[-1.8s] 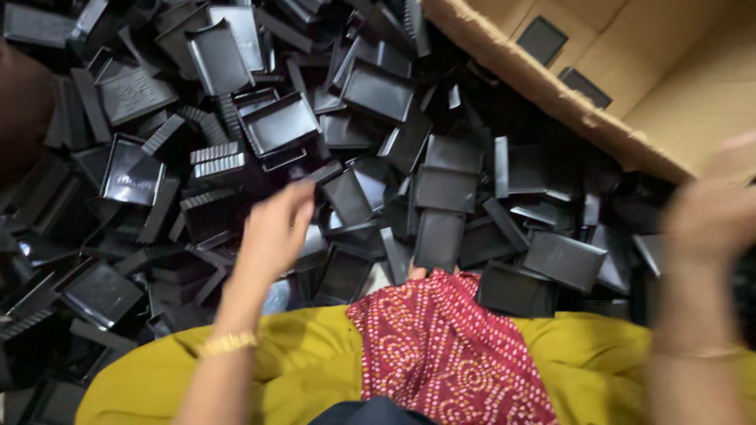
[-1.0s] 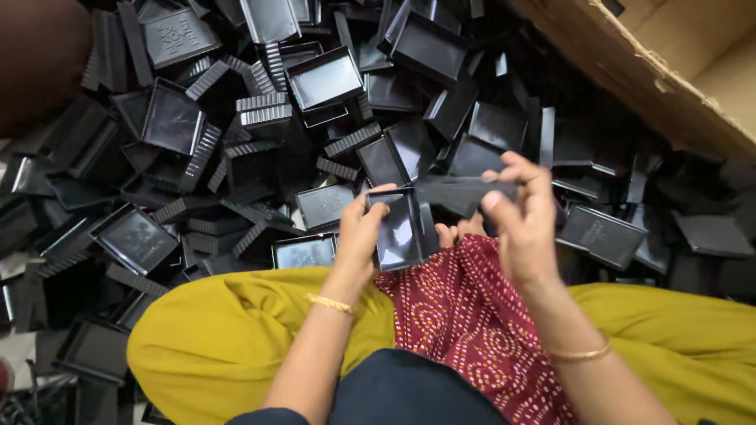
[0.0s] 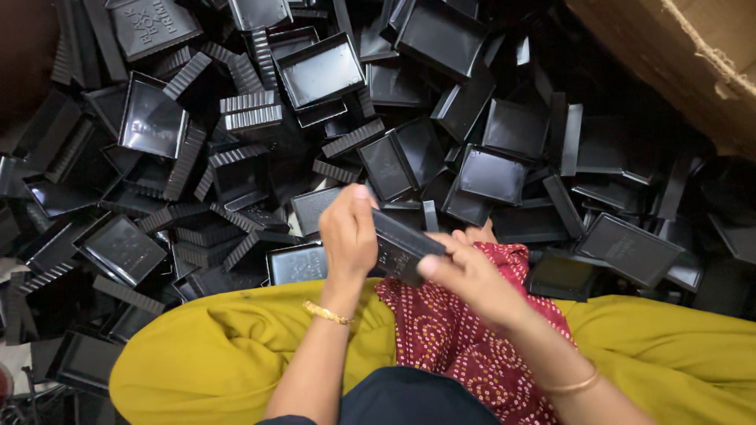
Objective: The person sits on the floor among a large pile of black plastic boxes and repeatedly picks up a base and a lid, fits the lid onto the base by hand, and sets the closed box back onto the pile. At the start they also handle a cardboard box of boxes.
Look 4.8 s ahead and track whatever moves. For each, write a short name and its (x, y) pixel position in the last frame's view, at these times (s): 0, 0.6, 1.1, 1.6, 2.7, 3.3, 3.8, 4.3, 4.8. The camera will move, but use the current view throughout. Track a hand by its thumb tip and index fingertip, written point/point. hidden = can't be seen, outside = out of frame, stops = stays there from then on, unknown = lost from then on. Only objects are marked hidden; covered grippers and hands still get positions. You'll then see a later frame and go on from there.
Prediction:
ribbed black plastic lid: (255, 124) (262, 111) (377, 226) (393, 239) (406, 263) hidden hidden hidden hidden
smooth black plastic base: (493, 176) (493, 176) (506, 190) (434, 142) stops
ribbed black plastic lid: hidden hidden hidden hidden hidden (388, 235) (427, 219) (425, 253) (403, 239)
smooth black plastic base: hidden hidden hidden (481, 196) (481, 196) (481, 196) (461, 210) (444, 239) (409, 239)
left hand: (358, 191)/(372, 210) (279, 135)/(254, 88) (352, 197)/(369, 186) (372, 211)/(396, 185) (377, 196)/(392, 216) (394, 214)/(385, 218) (408, 211)/(414, 180) (423, 208)/(424, 185) (377, 194)/(397, 179)
right hand: (419, 265)/(408, 239) (603, 142)/(596, 110) (497, 201)/(530, 151) (473, 225)/(504, 175) (412, 260)/(397, 255) (575, 137)/(557, 115) (479, 206)/(484, 194) (452, 233)/(451, 200) (406, 252)/(412, 225)

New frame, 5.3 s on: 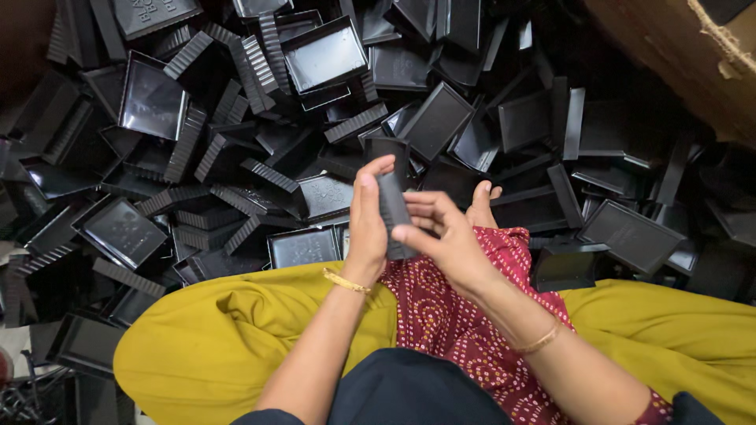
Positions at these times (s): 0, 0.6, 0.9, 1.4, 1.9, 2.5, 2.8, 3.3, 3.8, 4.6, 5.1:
ribbed black plastic lid: (395, 216) (413, 246) (408, 237) hidden hidden hidden hidden hidden hidden hidden hidden
smooth black plastic base: (400, 216) (419, 241) (411, 232) hidden hidden hidden hidden hidden hidden hidden hidden
ribbed black plastic lid: hidden hidden hidden hidden hidden (379, 206) (384, 216) (394, 242) hidden hidden hidden
smooth black plastic base: hidden hidden hidden hidden hidden (476, 187) (416, 207) (402, 238) hidden hidden hidden
ribbed black plastic lid: hidden hidden hidden hidden hidden hidden hidden hidden hidden (397, 209) (425, 214)
smooth black plastic base: hidden hidden hidden hidden hidden hidden hidden hidden hidden (457, 195) (434, 212)
left hand: (364, 175)/(392, 160) (380, 178)/(393, 198) (359, 169)/(370, 195) (296, 180)/(275, 160) (303, 208)/(297, 203) (341, 171)/(366, 164) (344, 167)/(380, 163) (350, 166)/(384, 200) (353, 171)/(356, 177) (391, 179)/(392, 143) (406, 192)/(421, 161)
right hand: (400, 234)/(405, 198) (426, 237)/(417, 213) (419, 251)/(428, 228) (484, 116)/(495, 75) (481, 154)/(478, 138) (472, 222)/(491, 181) (420, 240)/(431, 190) (412, 251)/(400, 228) (490, 200)/(494, 182) (456, 210)/(463, 172) (429, 227)/(432, 199)

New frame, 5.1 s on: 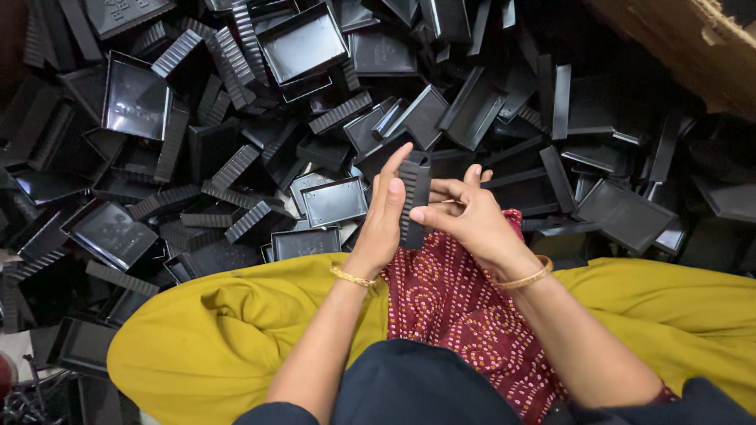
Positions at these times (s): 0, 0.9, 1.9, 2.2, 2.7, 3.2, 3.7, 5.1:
smooth black plastic base: (422, 198) (419, 214) hidden hidden hidden hidden hidden hidden
ribbed black plastic lid: hidden hidden (313, 168) (363, 200) (387, 210) (389, 222) (585, 24) hidden
smooth black plastic base: hidden hidden hidden (464, 131) (416, 200) (397, 216) (591, 21) hidden
left hand: (391, 180)/(406, 148) (392, 185)/(410, 159) (346, 174)/(327, 160) (373, 207)/(359, 164) (354, 169)/(391, 159) (351, 166)/(377, 188) (348, 173)/(352, 179) (339, 160)/(373, 183)
right hand: (417, 214)/(420, 186) (419, 220)/(433, 190) (454, 152)/(448, 135) (452, 146)/(454, 127) (413, 218)/(428, 170) (404, 235)/(397, 213) (597, 41)/(580, 61) (410, 235)/(398, 221)

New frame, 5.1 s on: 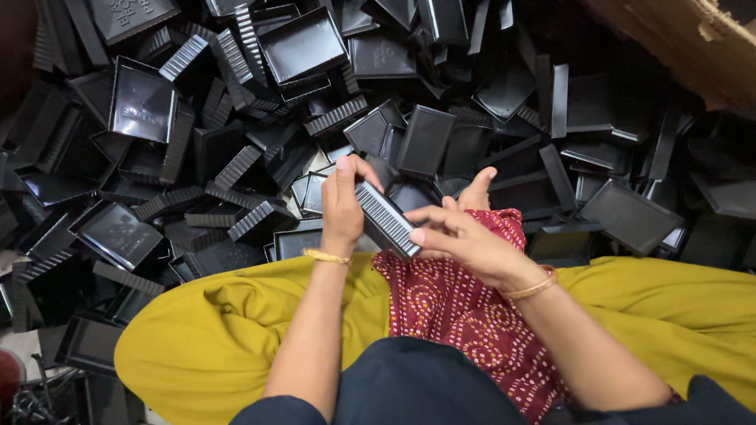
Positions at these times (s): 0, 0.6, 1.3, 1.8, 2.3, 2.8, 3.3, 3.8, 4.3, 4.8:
ribbed black plastic lid: (386, 221) (583, 20) hidden hidden hidden hidden hidden hidden hidden hidden
smooth black plastic base: hidden hidden hidden hidden (374, 246) (322, 162) (415, 248) stops
smooth black plastic base: hidden hidden hidden hidden (446, 164) (459, 175) (505, 185) (426, 216) (414, 212) (402, 212)
left hand: (341, 161)/(374, 183) (407, 170)/(414, 176) (417, 209)/(420, 205) (378, 189)/(379, 178) (352, 227)/(350, 218) (329, 188)/(324, 138) (439, 175)/(444, 161) (393, 164)/(403, 156) (355, 170)/(395, 169) (332, 172)/(368, 195)
right hand: (411, 235)/(400, 221) (562, 77)/(587, 86) (458, 142)/(456, 98) (457, 118)/(464, 88) (433, 167)/(443, 152) (473, 199)/(474, 177) (497, 213)/(520, 167) (433, 249)/(436, 191) (421, 247)/(426, 205) (423, 249)/(438, 220)

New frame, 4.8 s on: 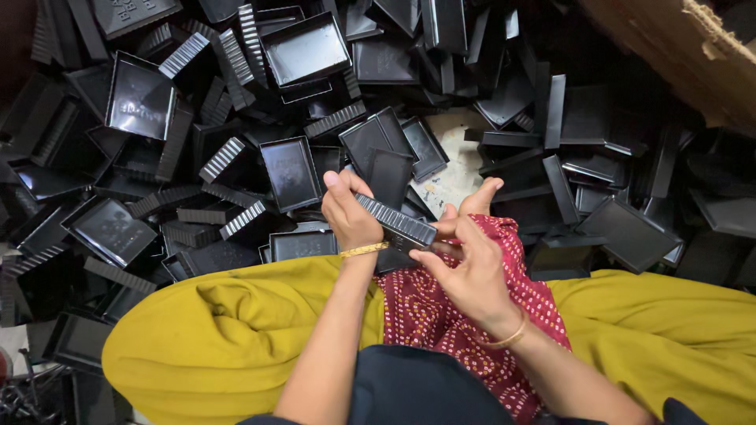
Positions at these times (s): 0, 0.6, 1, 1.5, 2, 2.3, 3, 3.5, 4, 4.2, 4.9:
smooth black plastic base: (396, 257) (396, 257) (447, 210) (462, 204) (422, 227) (401, 219) hidden hidden hidden hidden hidden
ribbed black plastic lid: hidden (423, 142) (380, 184) (396, 215) (413, 233) (399, 225) hidden hidden hidden hidden hidden
ribbed black plastic lid: hidden hidden hidden hidden hidden hidden (375, 157) (329, 188) (345, 204) (387, 217) (408, 238)
smooth black plastic base: hidden hidden hidden hidden hidden hidden hidden (397, 223) (398, 185) (416, 199) (418, 236)
left hand: (330, 174)/(365, 199) (440, 181)/(434, 167) (343, 181)/(342, 142) (355, 175)/(395, 170) (371, 175)/(406, 192) (336, 174)/(367, 197) (407, 174)/(397, 154) (274, 164)/(312, 139) (300, 164)/(340, 155) (348, 170)/(386, 171) (381, 178)/(409, 193)
right hand: (419, 255)/(435, 226) (435, 256)/(429, 230) (449, 235)/(456, 201) (454, 238)/(475, 185) (430, 246)/(422, 226) (421, 258)/(441, 238) (431, 201)/(436, 191) (406, 219)/(414, 196) (416, 210)/(424, 193) (420, 223)/(432, 191) (414, 231)/(408, 222)

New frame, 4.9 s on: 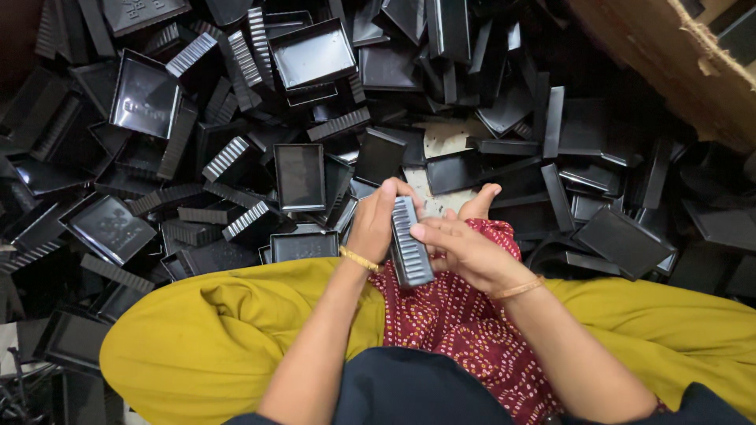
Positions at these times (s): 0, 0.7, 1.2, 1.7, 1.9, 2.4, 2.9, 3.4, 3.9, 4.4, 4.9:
ribbed black plastic lid: hidden (369, 194) (418, 214) (398, 219) (401, 226) (391, 216) hidden hidden hidden hidden hidden
smooth black plastic base: (455, 172) (455, 172) (465, 156) (412, 214) (409, 223) (394, 211) hidden hidden hidden hidden hidden
ribbed black plastic lid: (300, 177) (300, 177) (300, 177) (300, 177) (300, 177) (300, 177) (346, 163) (338, 187) (394, 212) (392, 218) hidden
smooth black plastic base: hidden hidden hidden hidden (415, 192) (415, 192) (405, 200) (473, 222) (414, 205) (399, 215) hidden
left hand: (383, 182)/(410, 198) (409, 209)/(402, 204) (399, 198)/(399, 171) (369, 178)/(402, 166) (375, 173)/(406, 180) (336, 165)/(359, 184) (366, 180)/(352, 172) (286, 158)/(333, 136) (380, 180)/(404, 161) (346, 169)/(362, 187) (384, 212)/(370, 205)
right hand: (414, 235)/(408, 226) (566, 108)/(543, 102) (475, 174)/(485, 147) (409, 256)/(427, 206) (412, 256)/(413, 220) (416, 241)/(431, 220) (399, 183)/(410, 175) (482, 228)/(486, 192) (415, 240)/(428, 192) (410, 249)/(425, 220) (567, 72)/(551, 48)

